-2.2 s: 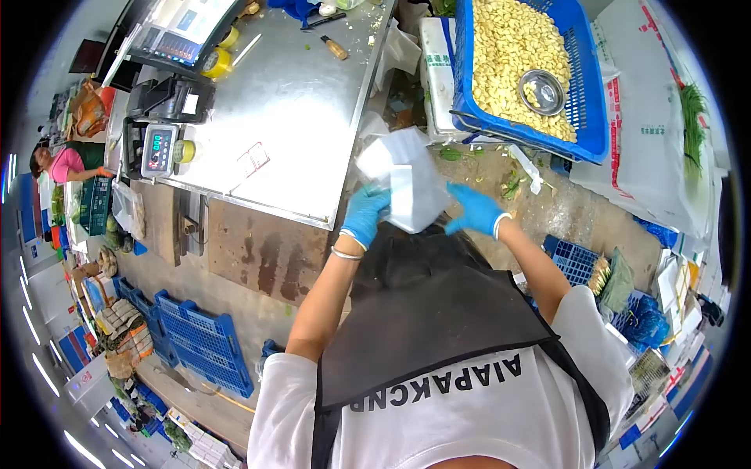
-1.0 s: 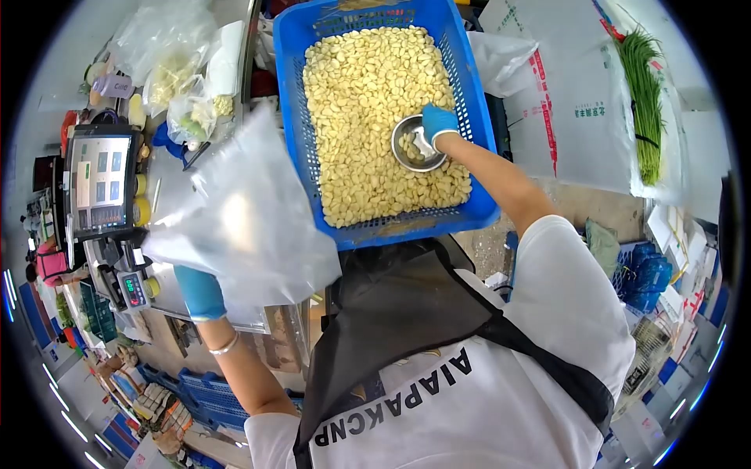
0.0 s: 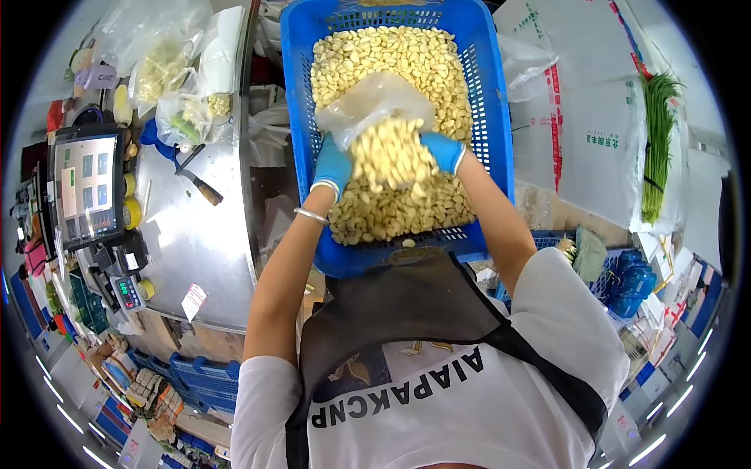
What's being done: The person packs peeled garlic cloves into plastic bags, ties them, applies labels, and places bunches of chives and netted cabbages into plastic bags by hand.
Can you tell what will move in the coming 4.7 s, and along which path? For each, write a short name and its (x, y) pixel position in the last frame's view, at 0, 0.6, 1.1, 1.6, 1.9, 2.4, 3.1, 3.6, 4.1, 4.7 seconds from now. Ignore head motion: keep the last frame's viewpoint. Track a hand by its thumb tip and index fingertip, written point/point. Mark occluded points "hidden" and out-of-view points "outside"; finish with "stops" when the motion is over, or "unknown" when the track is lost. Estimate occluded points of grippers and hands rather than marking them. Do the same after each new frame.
clear plastic bag for garlic: (373, 103) (373, 103) (371, 110) (359, 114) (362, 118) (270, 272) (238, 394) (239, 367) (238, 362) (239, 359)
small steel bowl: (393, 152) (424, 150) (413, 175) (436, 89) (432, 151) (432, 151) hidden hidden hidden hidden
left hand: (345, 155)/(333, 133) (338, 145)/(338, 139) (341, 160)/(347, 164) (317, 136)/(333, 150) (322, 139)/(337, 150) (194, 349)/(225, 364) (244, 406)/(242, 402) (252, 387)/(256, 384) (247, 378)/(252, 382) (246, 379)/(251, 376)
right hand: (413, 143)/(404, 143) (446, 153)/(434, 137) (415, 152)/(409, 151) (451, 116)/(455, 83) (402, 113)/(428, 75) (338, 101)/(327, 109) (220, 375)/(221, 375) (232, 362)/(229, 350) (248, 379)/(249, 374) (254, 347)/(254, 345)

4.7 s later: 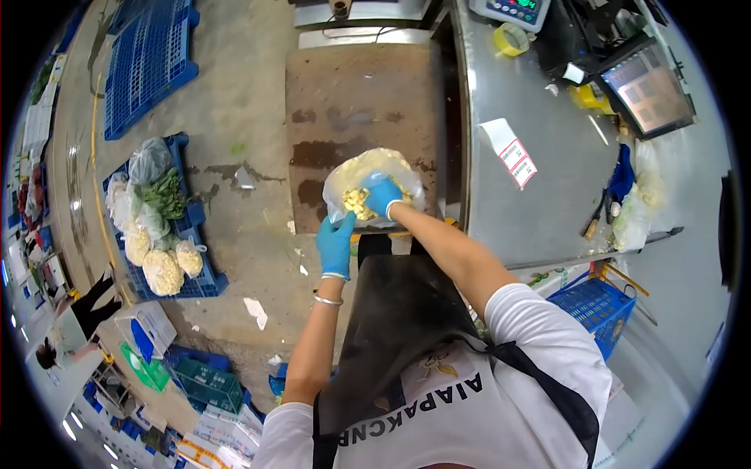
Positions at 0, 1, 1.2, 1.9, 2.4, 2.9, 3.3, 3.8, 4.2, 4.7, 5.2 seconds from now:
clear plastic bag for garlic: (370, 185) (384, 194) (380, 191) (376, 184) (377, 180) (377, 181) (377, 181) (377, 181) (385, 187) (473, 246) (535, 276)
handful of peeled garlic cloves: hidden hidden hidden hidden hidden (399, 216) (414, 248) (500, 287) hidden hidden hidden
left hand: (350, 215)/(347, 217) (353, 213)/(346, 234) (353, 202)/(348, 205) (339, 205)/(341, 190) (344, 175)/(344, 161) (347, 203)/(342, 193) (393, 232)/(398, 219) (310, 302)/(297, 291) (368, 177)/(347, 188) (484, 301)/(490, 264) (546, 331)/(570, 301)
right hand: (366, 195)/(363, 190) (595, 350)/(604, 355) (608, 311)/(610, 306) (370, 194)/(371, 191) (371, 162)/(370, 160) (392, 201)/(373, 199) (402, 229)/(383, 230) (512, 274)/(496, 262) (596, 342)/(607, 339) (553, 281)/(575, 251) (596, 290)/(585, 284)

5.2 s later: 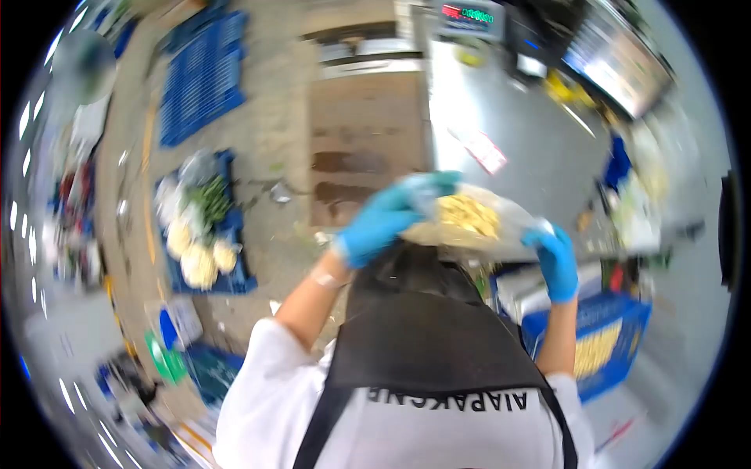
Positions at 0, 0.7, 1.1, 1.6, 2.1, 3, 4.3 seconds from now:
clear plastic bag for garlic: (467, 218) (473, 215) (475, 218) (480, 212) stops
white label backing strip: (479, 149) (479, 149) (479, 149) (479, 149) (479, 149) (479, 149) (456, 143)
red-bordered white label: (493, 161) (493, 161) (493, 161) (493, 161) (493, 161) (493, 161) (535, 146)
left hand: (425, 220)/(450, 196) (513, 252)/(516, 230) (496, 248)/(488, 242) (486, 237)/(486, 243) (505, 225)/(503, 207) (467, 164)/(466, 167) (474, 161)/(460, 161)
right hand: (541, 233)/(530, 229) (523, 225)/(517, 220) (522, 187)/(517, 183) (516, 191)/(516, 193) (515, 213)/(513, 208) (517, 154)/(520, 148) (545, 164)/(545, 158)

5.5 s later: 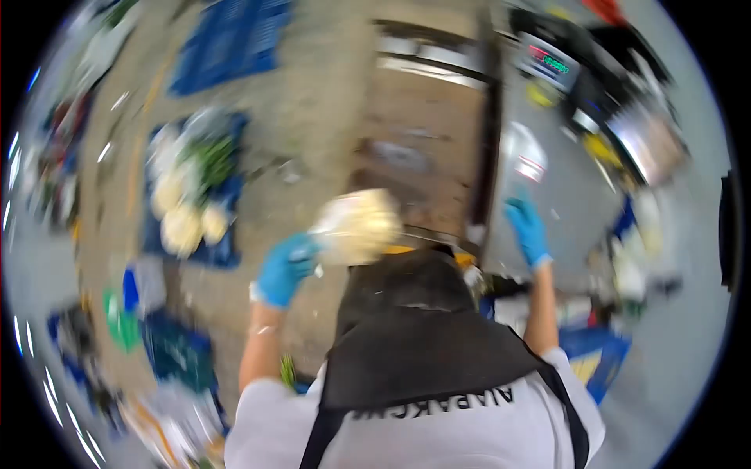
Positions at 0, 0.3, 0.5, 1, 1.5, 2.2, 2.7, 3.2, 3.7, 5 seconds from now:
clear plastic bag for garlic: (357, 226) (172, 201) hidden hidden hidden hidden hidden hidden hidden hidden
clear plastic bag for garlic: hidden hidden hidden hidden hidden (582, 285) (572, 294) (534, 365) (540, 382) (627, 372)
left hand: (302, 242)/(312, 239) (146, 192)/(150, 189) (174, 161)/(179, 158) (533, 276)/(533, 270) (558, 287)/(577, 271) (558, 287)/(578, 273) (559, 289)/(578, 274) (526, 352)/(522, 351) (570, 327)/(564, 326) (643, 358)/(643, 353)
right hand: (512, 210)/(516, 191) (470, 266)/(486, 243) (459, 296)/(471, 279) (535, 308)/(539, 301) (581, 291)/(578, 291) (581, 294)/(582, 295) (561, 294)/(557, 294) (534, 371)/(525, 368) (525, 435)/(526, 430) (561, 380)/(562, 376)

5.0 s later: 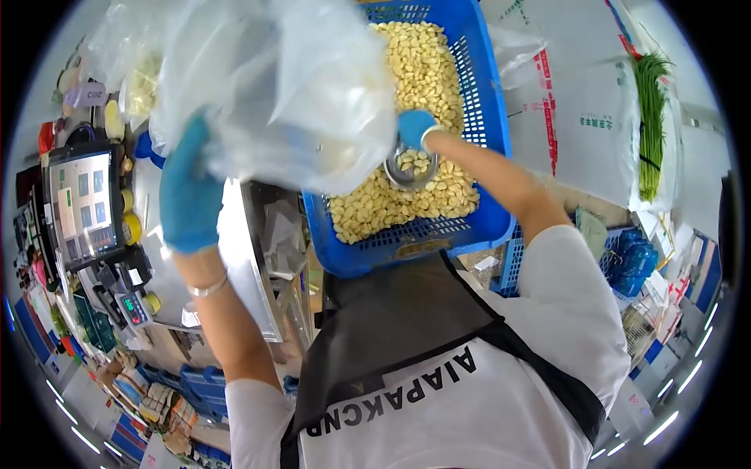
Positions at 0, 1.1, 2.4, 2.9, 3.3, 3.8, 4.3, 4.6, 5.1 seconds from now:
clear plastic bag for garlic: (282, 94) (385, 74) (362, 84) (361, 82) (358, 82) (353, 84) (358, 88) (356, 89) (361, 86)
small steel bowl: (411, 163) (380, 158) (407, 168) (343, 99) (347, 100) (348, 93) (363, 75) (433, 120) (403, 167)
left hand: (197, 137)/(203, 111) (345, 110)/(346, 100) (339, 139)/(330, 133) (345, 130)/(342, 124) (341, 129)/(339, 124) (336, 124)/(334, 120) (335, 126)/(335, 123) (336, 120)/(335, 117) (339, 132)/(335, 125)
right hand: (404, 144)/(400, 134) (394, 147)/(391, 153) (417, 157)/(409, 152) (353, 113)/(343, 99) (373, 92)/(370, 90) (398, 53)/(387, 54) (384, 81)/(375, 56) (451, 130)/(434, 106) (410, 147)/(401, 151)

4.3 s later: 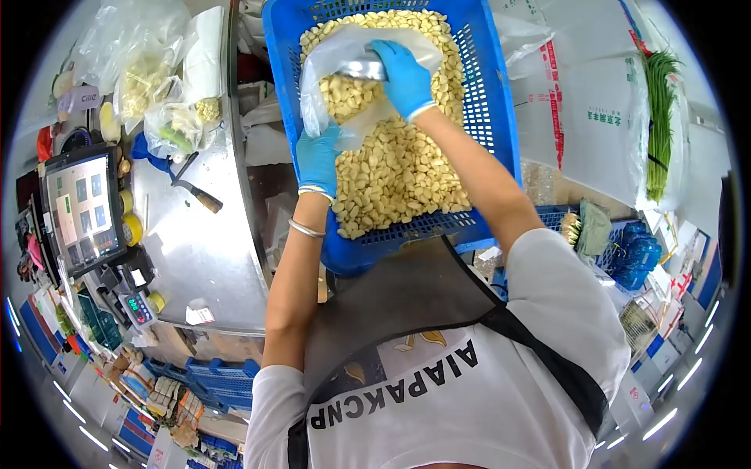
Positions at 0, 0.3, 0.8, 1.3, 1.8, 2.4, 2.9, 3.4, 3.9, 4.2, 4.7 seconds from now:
clear plastic bag for garlic: (358, 82) (355, 84) (361, 81) (342, 78) (360, 79) (343, 77) (358, 80) (337, 85) (359, 87) (366, 90) (312, 348)
small steel bowl: (363, 69) (437, 114) (406, 162) (363, 68) (396, 163) (356, 76) (386, 167) (388, 73) (449, 132) (413, 150) (413, 150)
left hand: (334, 123)/(334, 119) (335, 117)/(334, 114) (338, 129)/(334, 122) (322, 101)/(322, 98) (323, 111)/(319, 109) (317, 94)/(325, 105) (315, 106)/(322, 111) (327, 112)/(335, 116) (320, 114)/(327, 116) (333, 133)/(335, 123) outside/(255, 463)
right hand: (385, 75)/(374, 49) (456, 125)/(438, 99) (413, 142)/(404, 146) (401, 71)/(382, 47) (407, 165)/(398, 156) (386, 77)/(364, 52) (392, 166)/(393, 170) (408, 81)/(403, 66) (433, 101)/(471, 57) (423, 55)/(416, 52) outside

